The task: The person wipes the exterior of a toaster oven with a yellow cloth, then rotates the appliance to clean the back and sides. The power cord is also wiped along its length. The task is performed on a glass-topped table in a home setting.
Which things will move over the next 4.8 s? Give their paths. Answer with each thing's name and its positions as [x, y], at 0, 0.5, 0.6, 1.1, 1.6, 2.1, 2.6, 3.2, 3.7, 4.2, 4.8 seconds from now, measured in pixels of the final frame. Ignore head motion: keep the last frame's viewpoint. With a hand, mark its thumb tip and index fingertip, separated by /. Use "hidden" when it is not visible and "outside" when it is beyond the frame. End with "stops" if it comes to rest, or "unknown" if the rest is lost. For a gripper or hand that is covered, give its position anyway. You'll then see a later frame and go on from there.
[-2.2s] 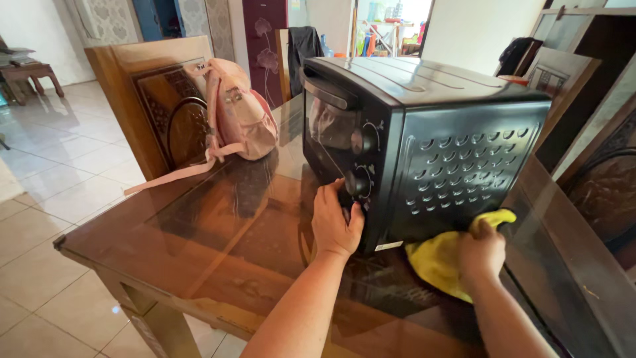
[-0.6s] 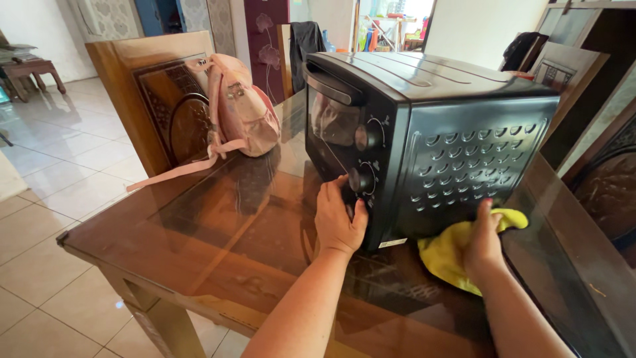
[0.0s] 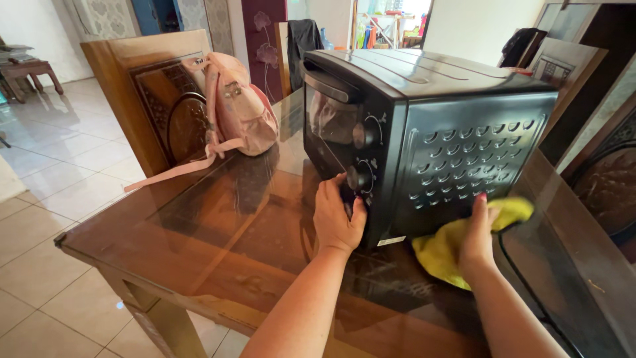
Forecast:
yellow cloth: [454, 246] [457, 243] [466, 233] [463, 243] [470, 228] [465, 244] [443, 252] [442, 252] [418, 267] [412, 274] [426, 261]
right hand: [485, 196]/[495, 199] [474, 199]/[498, 198] [468, 200]/[501, 188] [503, 197]/[504, 198] [486, 192]/[509, 176] [511, 196]/[492, 200] [492, 195]/[467, 188] [489, 204]/[467, 198] [462, 214]/[431, 225] [446, 222]/[419, 233] [464, 206]/[446, 208]

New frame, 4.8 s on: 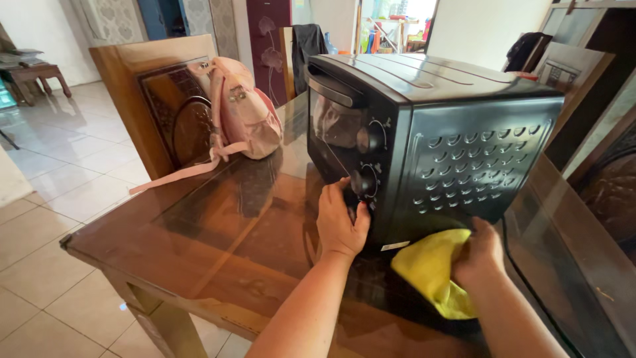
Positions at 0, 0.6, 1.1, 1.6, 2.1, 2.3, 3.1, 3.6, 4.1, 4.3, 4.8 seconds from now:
yellow cloth: [434, 268] [441, 259] [447, 256] [437, 259] [440, 250] [444, 256] [443, 224] [420, 258] [407, 270] [434, 268] [420, 280]
right hand: [474, 214]/[455, 215] [474, 207]/[474, 221] [482, 208]/[488, 215] [465, 210]/[484, 217] [451, 208]/[489, 203] [465, 206]/[494, 212] [435, 227]/[450, 189] [431, 236]/[438, 217] [411, 244]/[416, 230] [445, 228]/[455, 217] [420, 243]/[436, 235]

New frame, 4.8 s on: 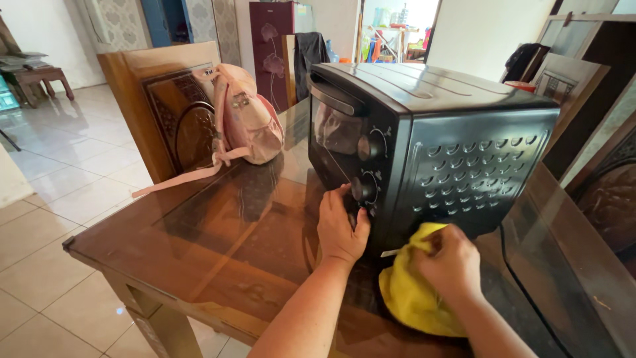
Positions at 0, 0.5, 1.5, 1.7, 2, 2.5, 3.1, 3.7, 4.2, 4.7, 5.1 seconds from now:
yellow cloth: [415, 284] [430, 307] [415, 301] [410, 303] [420, 295] [426, 301] [426, 294] [427, 298] [429, 294] [425, 299] [422, 301]
right hand: [415, 248]/[430, 240] [399, 269]/[416, 262] [388, 262]/[395, 254] [378, 264]/[385, 254] [379, 261]/[388, 252] [373, 271]/[378, 254] [397, 240]/[402, 232] [403, 241]/[409, 230] [414, 230]/[423, 221] [396, 244]/[401, 235] [389, 249]/[393, 241]

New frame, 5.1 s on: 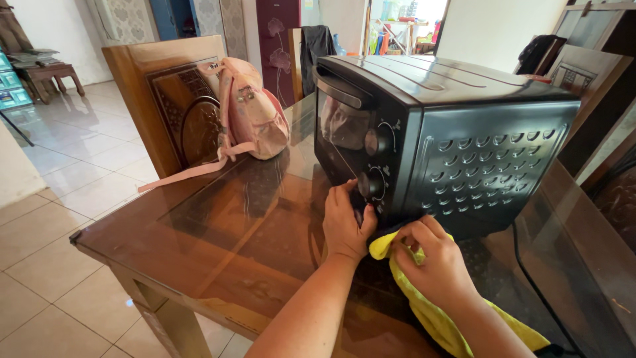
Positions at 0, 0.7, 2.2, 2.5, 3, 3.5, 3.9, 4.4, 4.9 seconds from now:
yellow cloth: [431, 302] [431, 302] [430, 303] [430, 303] [429, 303] [434, 298] [454, 276] [449, 275] [446, 280]
right hand: [398, 247]/[402, 240] [398, 249]/[401, 241] [396, 252]/[397, 247] [396, 253]/[397, 247] [395, 251]/[397, 247] [413, 242]/[415, 234] [468, 215]/[484, 211] [476, 216]/[490, 209] [473, 223]/[492, 211]

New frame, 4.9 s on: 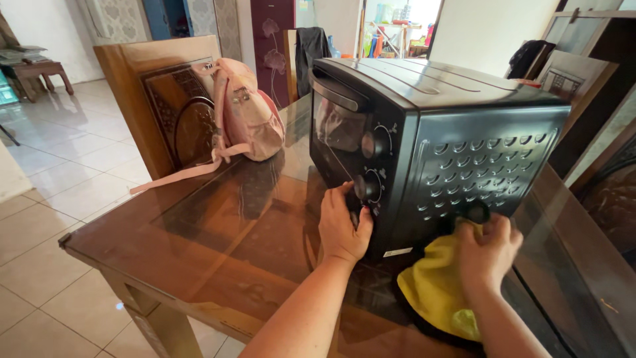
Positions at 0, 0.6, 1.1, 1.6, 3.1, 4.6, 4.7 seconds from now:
yellow cloth: [441, 281] [445, 281] [440, 287] [449, 288] [449, 293] [446, 291] [445, 288]
right hand: [467, 224]/[486, 213] [467, 226]/[492, 223] [443, 235]/[463, 220] [405, 245]/[418, 230] [384, 275]/[381, 263] [397, 257]/[392, 251] [384, 274]/[377, 262]

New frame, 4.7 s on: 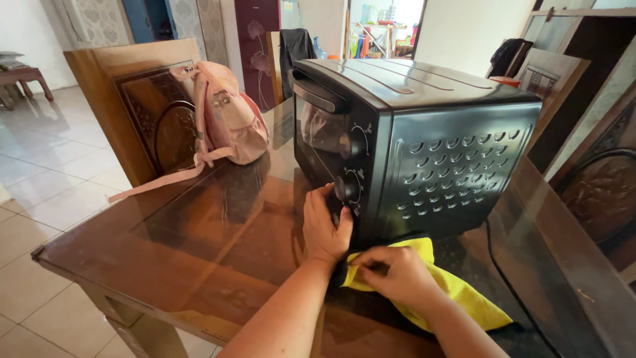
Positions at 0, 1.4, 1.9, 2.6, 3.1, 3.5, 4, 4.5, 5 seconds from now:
yellow cloth: [425, 284] [441, 283] [444, 282] [459, 282] [463, 281] [461, 279] [463, 278] [460, 275] [475, 278]
right hand: [366, 274]/[359, 261] [378, 269]/[378, 260] [387, 263]/[387, 256] [397, 258]/[402, 253] [401, 255]/[403, 249] [402, 255]/[403, 250] [404, 255]/[407, 249] [397, 259]/[399, 254] [408, 250]/[416, 247]

